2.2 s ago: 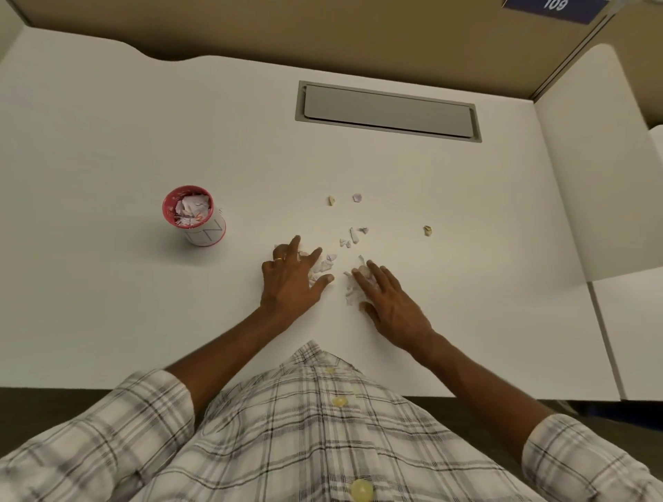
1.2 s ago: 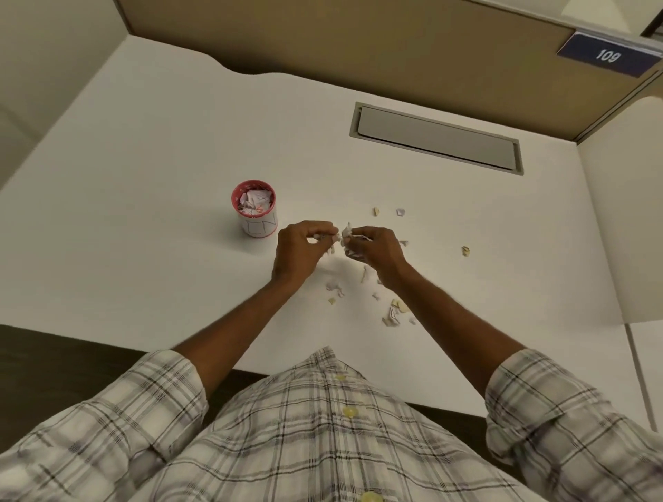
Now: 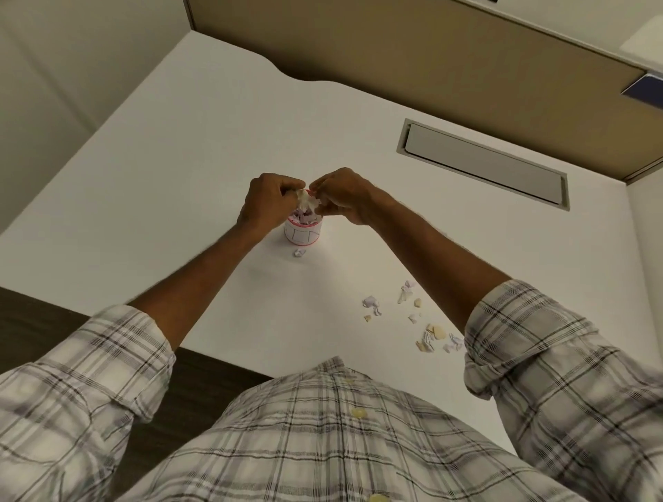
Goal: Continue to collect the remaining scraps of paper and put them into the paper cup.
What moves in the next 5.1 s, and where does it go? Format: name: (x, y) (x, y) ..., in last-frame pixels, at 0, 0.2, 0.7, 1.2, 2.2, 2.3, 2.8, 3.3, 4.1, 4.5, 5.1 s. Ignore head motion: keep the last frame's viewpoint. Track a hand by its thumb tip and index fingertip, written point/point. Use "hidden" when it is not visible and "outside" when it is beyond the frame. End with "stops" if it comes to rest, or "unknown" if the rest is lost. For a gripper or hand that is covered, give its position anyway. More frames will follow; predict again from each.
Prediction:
bunch of crumpled paper scraps: (306, 201) (304, 204) (313, 211) (310, 218) (308, 211) stops
cluster of white paper scraps: (436, 269) (436, 269) (436, 269) (436, 269) (436, 269) (436, 269) (436, 269) (436, 269) (436, 269) (436, 269) (411, 258)
white crumpled paper ball: (442, 235) (442, 235) (442, 235) (442, 235) (442, 235) (442, 235) (442, 235) (442, 235) (442, 235) (442, 235) (418, 244)
left hand: (291, 191)/(298, 182) (289, 196)/(303, 177) (310, 211)/(315, 203) (303, 213)/(308, 213) (308, 196)/(315, 194) (306, 183)/(312, 181) (282, 284)/(271, 260) (281, 288)/(271, 259) (281, 288)/(272, 256) (282, 288)/(272, 257) (283, 289)/(277, 265)
right hand: (323, 201)/(314, 198) (325, 196)/(318, 189) (342, 285)/(336, 277) (388, 319)/(378, 299) (408, 319)/(402, 303) (409, 318)/(405, 296) (408, 309)/(410, 281) (312, 288)/(300, 261) (362, 232)/(347, 215) (360, 235)/(346, 219) (425, 263)/(433, 240)

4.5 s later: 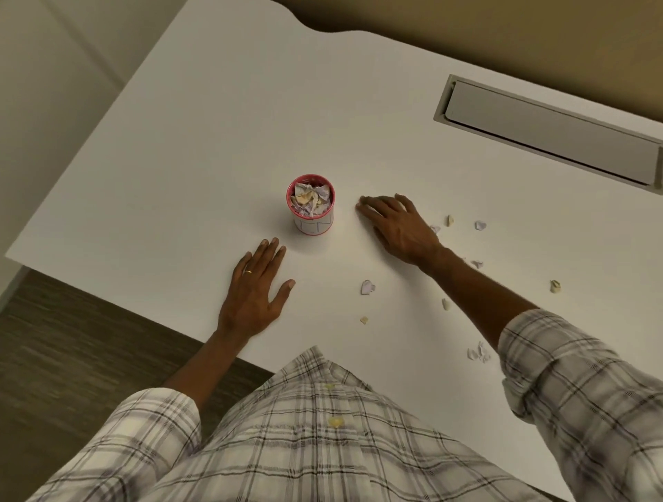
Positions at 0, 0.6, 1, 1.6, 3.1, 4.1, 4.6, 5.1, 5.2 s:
cluster of white paper scraps: (474, 263) (438, 252) (452, 284) (445, 278) (377, 298) (386, 287) (380, 281) (373, 276) (372, 275)
white crumpled paper ball: (480, 225) (448, 235) hidden hidden hidden hidden hidden hidden hidden
left hand: (289, 281)/(280, 247) (288, 283)/(285, 256) (371, 325)/(373, 286) (417, 288)/(413, 245) (378, 310)/(390, 286) (378, 285)/(384, 278) (376, 285)/(382, 279) (371, 274)/(378, 266) (367, 272)/(372, 265)
right hand: (378, 225)/(364, 205) (453, 260)/(467, 232) (465, 357)/(501, 316) (462, 290)/(493, 257) (462, 354)/(451, 324) (495, 310)/(488, 299) (456, 362)/(447, 340) (458, 328)/(453, 320) (461, 328)/(456, 323)

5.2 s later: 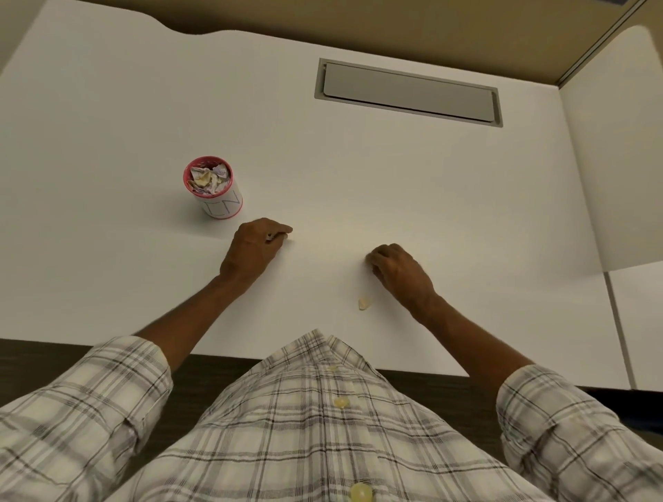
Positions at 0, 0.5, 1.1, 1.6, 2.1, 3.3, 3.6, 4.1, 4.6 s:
cluster of white paper scraps: (287, 236) (274, 246) (256, 223) (237, 199) (199, 163) (203, 175) (212, 176) (215, 179) (207, 182)
flat yellow paper scrap: (364, 303) hidden hidden (292, 210) (211, 156) hidden hidden hidden hidden
tiny white paper scrap: hidden hidden hidden hidden hidden (233, 223) (233, 223) (245, 235) (208, 166)
left hand: (281, 235)/(286, 228) (270, 242)/(270, 234) (281, 243)/(282, 241) (237, 181)/(237, 175) (189, 147)/(187, 132) (179, 156)/(183, 137) (208, 169)/(213, 164) (216, 181)/(221, 174) (203, 168)/(212, 159)
right hand: (377, 264)/(374, 262) (370, 307)/(363, 297) (372, 281)/(369, 281) (293, 210)/(293, 213) (218, 156)/(211, 156) (214, 156)/(209, 153) (250, 175)/(245, 172) (269, 243)/(256, 234) (229, 175)/(222, 172)

